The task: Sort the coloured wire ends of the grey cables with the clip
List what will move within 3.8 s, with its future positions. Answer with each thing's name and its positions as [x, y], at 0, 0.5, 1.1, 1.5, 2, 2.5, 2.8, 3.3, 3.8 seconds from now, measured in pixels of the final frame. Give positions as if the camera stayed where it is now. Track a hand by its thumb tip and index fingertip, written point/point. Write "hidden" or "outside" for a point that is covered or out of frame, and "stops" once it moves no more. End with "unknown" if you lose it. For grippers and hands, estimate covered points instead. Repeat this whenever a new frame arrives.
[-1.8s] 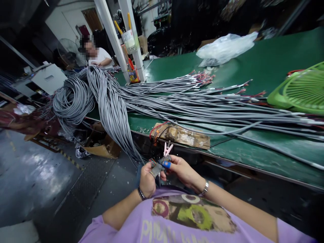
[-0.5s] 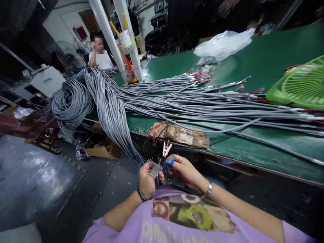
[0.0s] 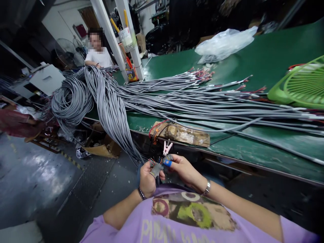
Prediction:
small bunch of grey cables with coloured wire ends: [153, 167] [154, 161] [156, 162] [155, 161] [155, 160] [155, 163] [155, 163] [157, 163] [153, 164]
right hand: [164, 162]/[166, 165] [170, 144]/[164, 150] [172, 142]/[165, 148] [169, 145]/[165, 149] [170, 144]/[166, 146] [173, 142]/[165, 147] [169, 145]/[166, 149] [169, 141]/[163, 144] [173, 140]/[162, 146]

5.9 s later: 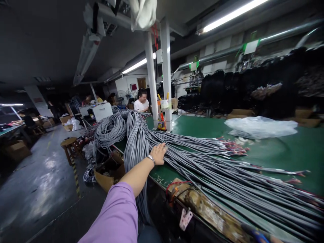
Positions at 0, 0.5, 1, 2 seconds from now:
long bundle of grey cables: [235, 196] [233, 192] [263, 209] [277, 234]
left hand: [163, 160]/[168, 148] [160, 161]/[164, 155] [164, 174]/[174, 167] [232, 223]/[233, 210]

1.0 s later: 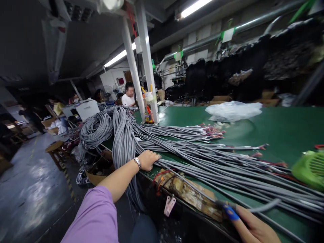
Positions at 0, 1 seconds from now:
long bundle of grey cables: [233, 182] [248, 209]
left hand: [151, 166]/[160, 158] [206, 200]/[208, 189]
right hand: [224, 210]/[223, 213] [219, 219]/[216, 211]

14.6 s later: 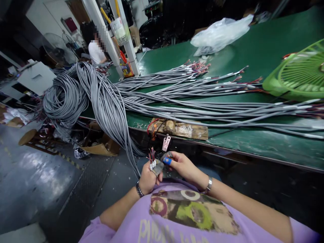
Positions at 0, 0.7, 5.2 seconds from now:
right hand: [163, 159]/[165, 161] [165, 162]/[166, 162] [218, 135]/[224, 130]

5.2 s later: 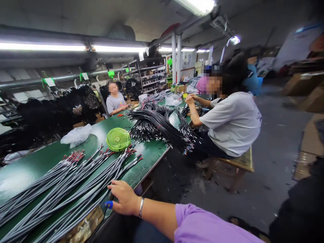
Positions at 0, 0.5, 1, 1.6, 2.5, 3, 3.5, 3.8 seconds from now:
right hand: [106, 207]/[110, 196] [106, 208]/[110, 194] [114, 220]/[111, 220] outside outside outside outside outside

